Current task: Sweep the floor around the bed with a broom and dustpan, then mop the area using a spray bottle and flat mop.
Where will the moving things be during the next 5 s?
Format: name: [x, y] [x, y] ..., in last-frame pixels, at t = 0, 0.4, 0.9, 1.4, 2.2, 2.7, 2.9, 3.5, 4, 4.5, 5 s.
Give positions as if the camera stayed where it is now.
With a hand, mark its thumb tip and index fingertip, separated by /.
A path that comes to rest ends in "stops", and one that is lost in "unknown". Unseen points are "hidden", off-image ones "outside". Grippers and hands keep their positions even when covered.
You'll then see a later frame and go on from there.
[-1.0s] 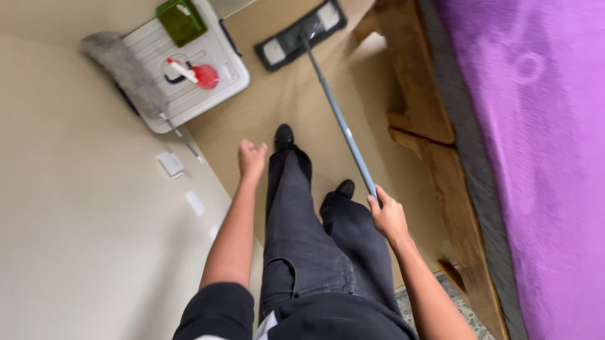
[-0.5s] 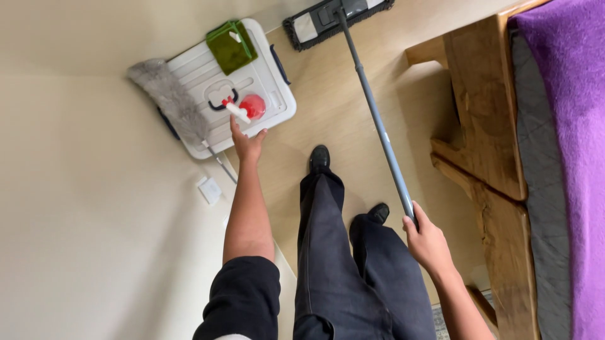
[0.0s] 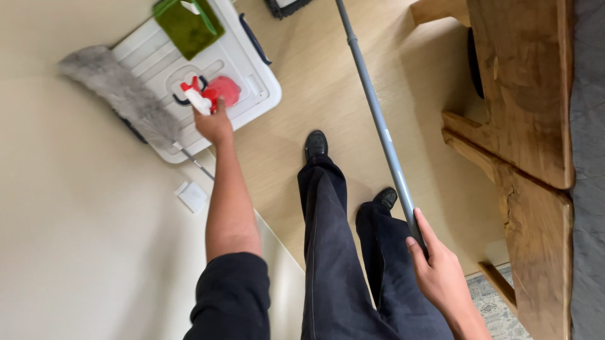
flat mop with blue-grey handle: [348, 28] [360, 43] [397, 69] [448, 172] [466, 210] [422, 115] outside outside outside outside [478, 59]
red spray bottle with white trigger: [215, 94] [225, 93] [342, 170] [408, 230] [431, 270] [368, 254] [298, 194] [218, 109] [233, 105] [226, 104] [226, 104]
left hand: [224, 98]/[198, 96] [225, 87]/[197, 74] [332, 157]/[326, 147] [414, 191]/[399, 184] [432, 229]/[418, 219] [359, 217]/[337, 207] [295, 178]/[273, 171] [216, 101]/[207, 105] [227, 103]/[219, 104] [285, 143]/[263, 139] [503, 227]/[517, 210]
right hand: [409, 241]/[419, 209] [422, 246]/[430, 219] [479, 311]/[484, 283] outside/[526, 322] outside/[539, 333] [504, 290]/[504, 261] [469, 226]/[475, 200] [460, 238]/[468, 209] [526, 277]/[532, 250] [485, 216]/[493, 191] [541, 265]/[533, 231]

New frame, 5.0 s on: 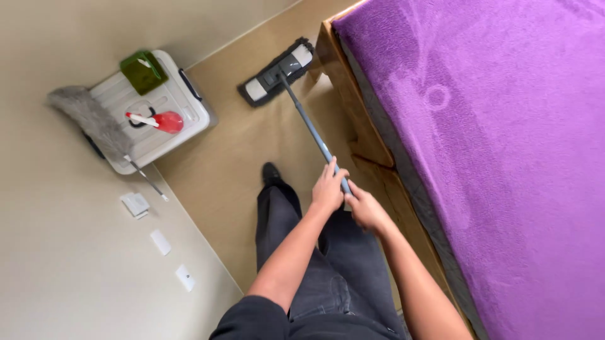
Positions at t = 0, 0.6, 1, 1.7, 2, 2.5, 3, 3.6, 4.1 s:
flat mop with blue-grey handle: [277, 73] [259, 77] [252, 66] [273, 89] [272, 101] [243, 55] [262, 102] [266, 128] [277, 163]
left hand: [342, 187]/[345, 172] [322, 224]/[325, 209] [316, 195]/[318, 183] [339, 209]/[339, 200] [343, 228]/[347, 213] [311, 182]/[312, 170] [337, 230]/[334, 218] [339, 252]/[342, 236] [335, 266]/[342, 253]
right hand: [345, 194]/[344, 177] [326, 231]/[327, 213] [318, 204]/[319, 188] [343, 219]/[343, 206] [347, 237]/[348, 216] [315, 190]/[315, 175] [348, 245]/[339, 245] [354, 277]/[361, 267] [350, 307]/[359, 288]

